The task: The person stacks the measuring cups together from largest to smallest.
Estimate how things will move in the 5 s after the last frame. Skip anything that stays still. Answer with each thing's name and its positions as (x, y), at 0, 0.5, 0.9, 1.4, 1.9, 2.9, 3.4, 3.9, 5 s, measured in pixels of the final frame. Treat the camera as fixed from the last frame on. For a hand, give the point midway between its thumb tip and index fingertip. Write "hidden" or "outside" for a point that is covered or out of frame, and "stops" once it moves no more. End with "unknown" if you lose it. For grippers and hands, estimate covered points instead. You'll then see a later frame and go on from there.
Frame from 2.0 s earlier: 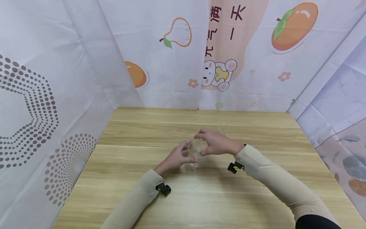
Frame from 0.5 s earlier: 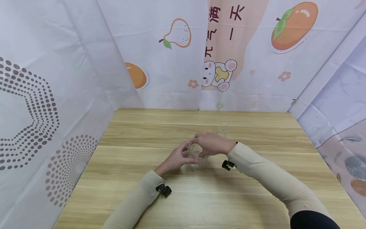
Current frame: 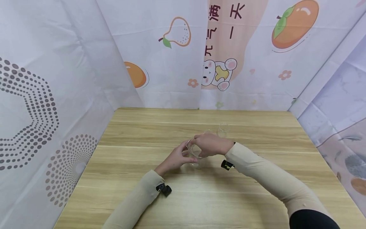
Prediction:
right hand: (192, 153) (191, 154) (191, 154) (191, 154) (191, 154) (193, 148) (195, 145) (198, 139) (202, 135)

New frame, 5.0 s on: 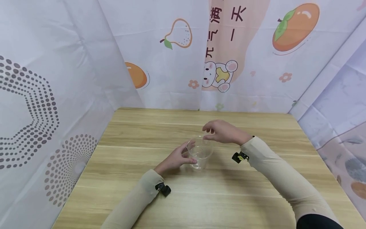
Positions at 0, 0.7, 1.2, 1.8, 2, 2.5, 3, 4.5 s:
right hand: (202, 136) (208, 128) (212, 124) (215, 122) (216, 122) (218, 123) (219, 124) (222, 128)

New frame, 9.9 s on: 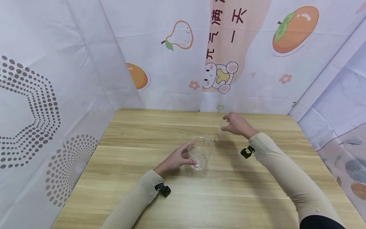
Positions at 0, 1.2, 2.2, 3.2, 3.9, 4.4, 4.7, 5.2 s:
small clear measuring cup: (224, 126) (221, 124) (218, 125) (214, 128) (211, 131) (210, 132) stops
right hand: (223, 124) (220, 121) (216, 122) (212, 125) (208, 129) (207, 130) (206, 131) (204, 133)

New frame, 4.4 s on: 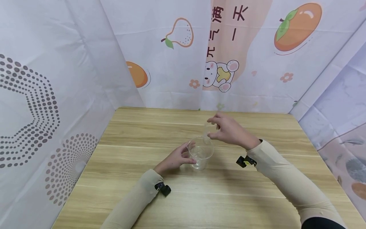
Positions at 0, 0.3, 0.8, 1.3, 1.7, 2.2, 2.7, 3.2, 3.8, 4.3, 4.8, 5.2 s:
small clear measuring cup: (210, 131) (210, 131) (209, 133) (207, 136) (205, 138) (204, 140) (204, 141) (203, 143) (202, 144) (202, 145) stops
right hand: (207, 129) (206, 130) (204, 132) (202, 135) (202, 137) (201, 139) (201, 140) (200, 141) (199, 143) (199, 145) stops

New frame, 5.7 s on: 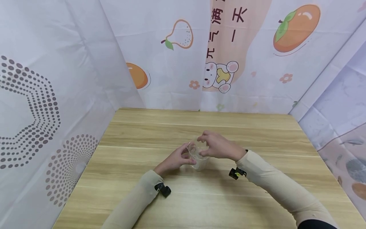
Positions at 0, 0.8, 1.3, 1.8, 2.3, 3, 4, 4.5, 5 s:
right hand: (197, 149) (196, 150) (195, 151) (194, 152) (194, 153) stops

